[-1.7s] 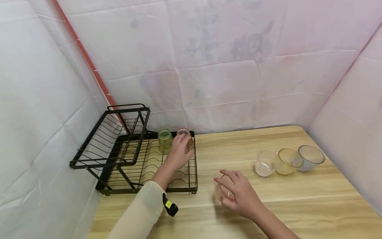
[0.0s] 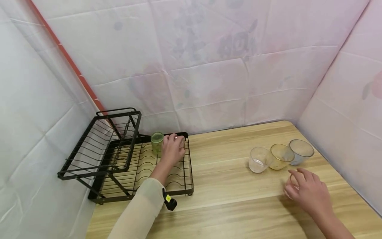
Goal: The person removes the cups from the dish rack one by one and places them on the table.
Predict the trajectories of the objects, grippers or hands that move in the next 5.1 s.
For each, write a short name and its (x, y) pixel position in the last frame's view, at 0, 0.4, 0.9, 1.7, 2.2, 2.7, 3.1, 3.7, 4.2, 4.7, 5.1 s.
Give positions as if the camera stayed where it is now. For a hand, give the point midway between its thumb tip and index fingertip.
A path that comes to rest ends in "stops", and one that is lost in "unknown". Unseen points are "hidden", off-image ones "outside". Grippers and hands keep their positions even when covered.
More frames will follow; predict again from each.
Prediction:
pink translucent cup: (294, 187) (301, 179) (302, 175) (303, 170) (303, 170) (304, 170) (305, 170) (311, 172) stops
pink translucent cup: (177, 143) (176, 150) (176, 157) (176, 161) (176, 162) (176, 162) (176, 162) (176, 164) (180, 167) (187, 169) (201, 178)
left hand: (189, 143) (187, 149) (186, 154) (185, 158) (185, 158) (186, 159) (186, 158) (179, 158) (180, 160) (185, 165) (198, 173)
right hand: (299, 180) (307, 173) (308, 163) (309, 162) (310, 162) (310, 162) (309, 160) (290, 160) (254, 169) (226, 173) (219, 172)

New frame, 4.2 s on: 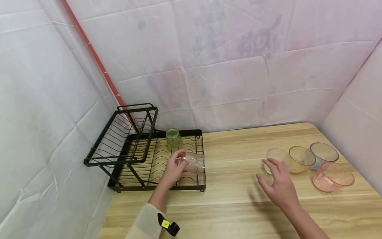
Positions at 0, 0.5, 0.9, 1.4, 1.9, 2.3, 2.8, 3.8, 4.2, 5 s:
pink translucent cup: (193, 163) (201, 165) (214, 175) (218, 180) (221, 182) (225, 182) (226, 185) (260, 195) (283, 195) (300, 187)
left hand: (193, 157) (199, 161) (211, 170) (217, 178) (220, 182) (224, 181) (232, 182) (189, 143) (183, 135) (183, 135)
right hand: (269, 170) (239, 173) (233, 170) (231, 174) (231, 175) (231, 178) (228, 186) (261, 195) (283, 197) (301, 184)

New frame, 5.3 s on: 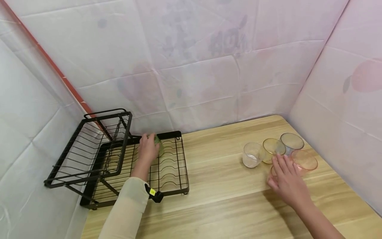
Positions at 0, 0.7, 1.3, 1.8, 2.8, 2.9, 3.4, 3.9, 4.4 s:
green translucent cup: (156, 144) (156, 151) (161, 158) (166, 160) (178, 167) (180, 166) (191, 170) (196, 175) (199, 175)
left hand: (161, 139) (162, 142) (167, 151) (170, 151) (175, 159) (176, 160) (186, 167) (193, 174) (196, 173)
right hand: (280, 170) (282, 165) (280, 165) (271, 162) (216, 169) (213, 169) (209, 165) (209, 167) (206, 170)

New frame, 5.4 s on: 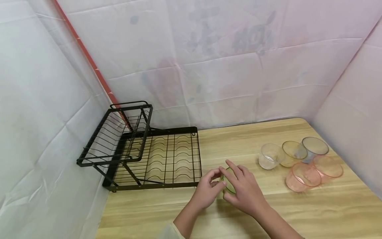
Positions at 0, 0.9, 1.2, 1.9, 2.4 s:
green translucent cup: (229, 181) (266, 185) (270, 182) (273, 176) (273, 175)
left hand: (233, 178) (235, 179) (251, 182) (278, 182) (277, 181)
right hand: (230, 181) (266, 183) (271, 179) (275, 172) (273, 171)

